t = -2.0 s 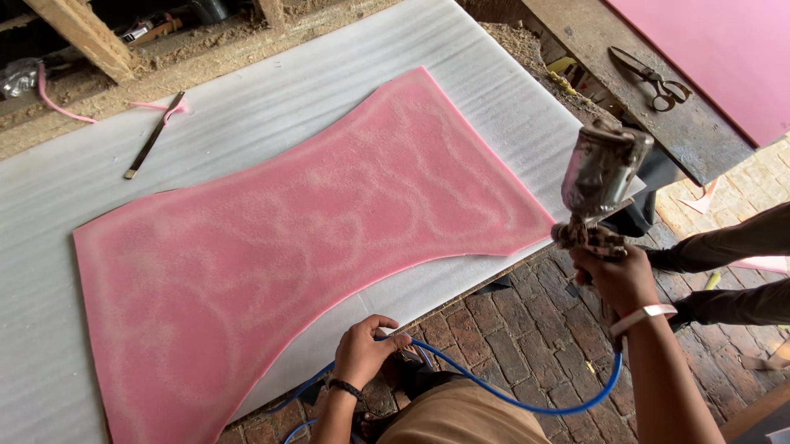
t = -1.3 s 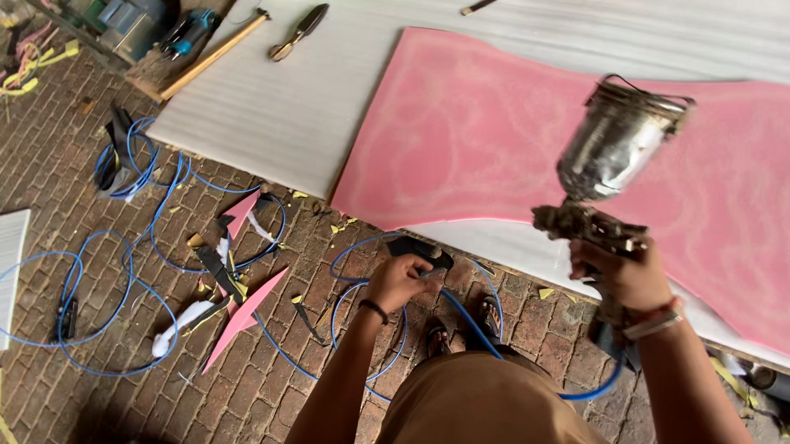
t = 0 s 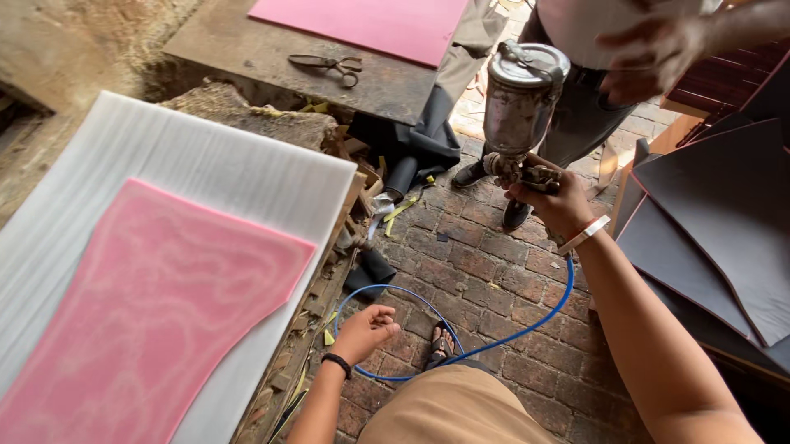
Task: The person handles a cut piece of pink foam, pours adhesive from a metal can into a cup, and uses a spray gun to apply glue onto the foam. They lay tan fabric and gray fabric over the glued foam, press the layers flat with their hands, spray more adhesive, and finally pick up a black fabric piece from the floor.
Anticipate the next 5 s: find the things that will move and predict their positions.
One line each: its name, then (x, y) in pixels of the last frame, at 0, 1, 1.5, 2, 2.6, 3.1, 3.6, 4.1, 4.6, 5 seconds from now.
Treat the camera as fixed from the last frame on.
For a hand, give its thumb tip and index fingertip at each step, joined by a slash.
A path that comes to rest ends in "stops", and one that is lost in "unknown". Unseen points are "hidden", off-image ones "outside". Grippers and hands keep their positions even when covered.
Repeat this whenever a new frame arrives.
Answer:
blue air hose: (528, 329) (462, 225) outside stops
left hand: (397, 328)/(392, 313) (379, 232)/(380, 228) (338, 299)/(334, 300) outside outside outside outside outside outside outside
right hand: (512, 188)/(517, 156) (472, 182)/(479, 166) (389, 231)/(379, 231) (329, 390)/(317, 401) outside outside outside outside outside outside

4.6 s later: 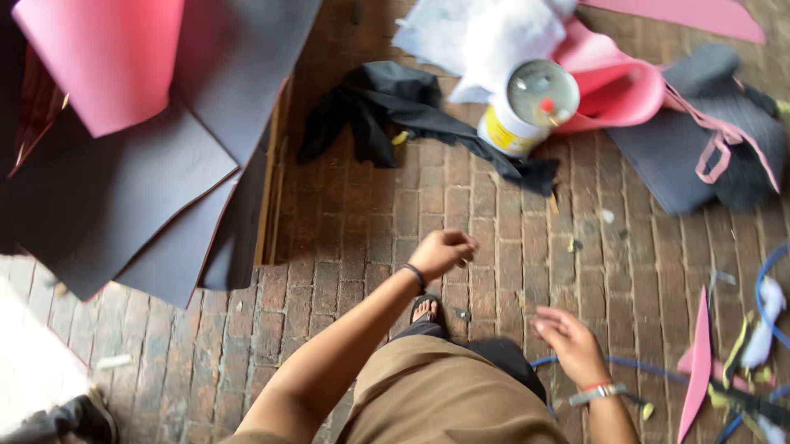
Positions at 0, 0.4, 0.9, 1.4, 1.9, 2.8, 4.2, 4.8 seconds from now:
black fabric piece: (393, 106) (393, 106) (393, 106) (374, 89) (376, 132) (351, 299) outside (326, 441)
left hand: (471, 247)/(475, 248) (341, 201)/(344, 200) (364, 156)/(364, 157) (358, 160)/(355, 162) (355, 190)/(347, 183) (317, 409)/(301, 426) outside outside
right hand: (543, 328)/(538, 314) (439, 170)/(436, 164) (407, 78)/(414, 86) (356, 92)/(352, 93) (339, 169)/(321, 166) (322, 253)/(315, 264) outside outside

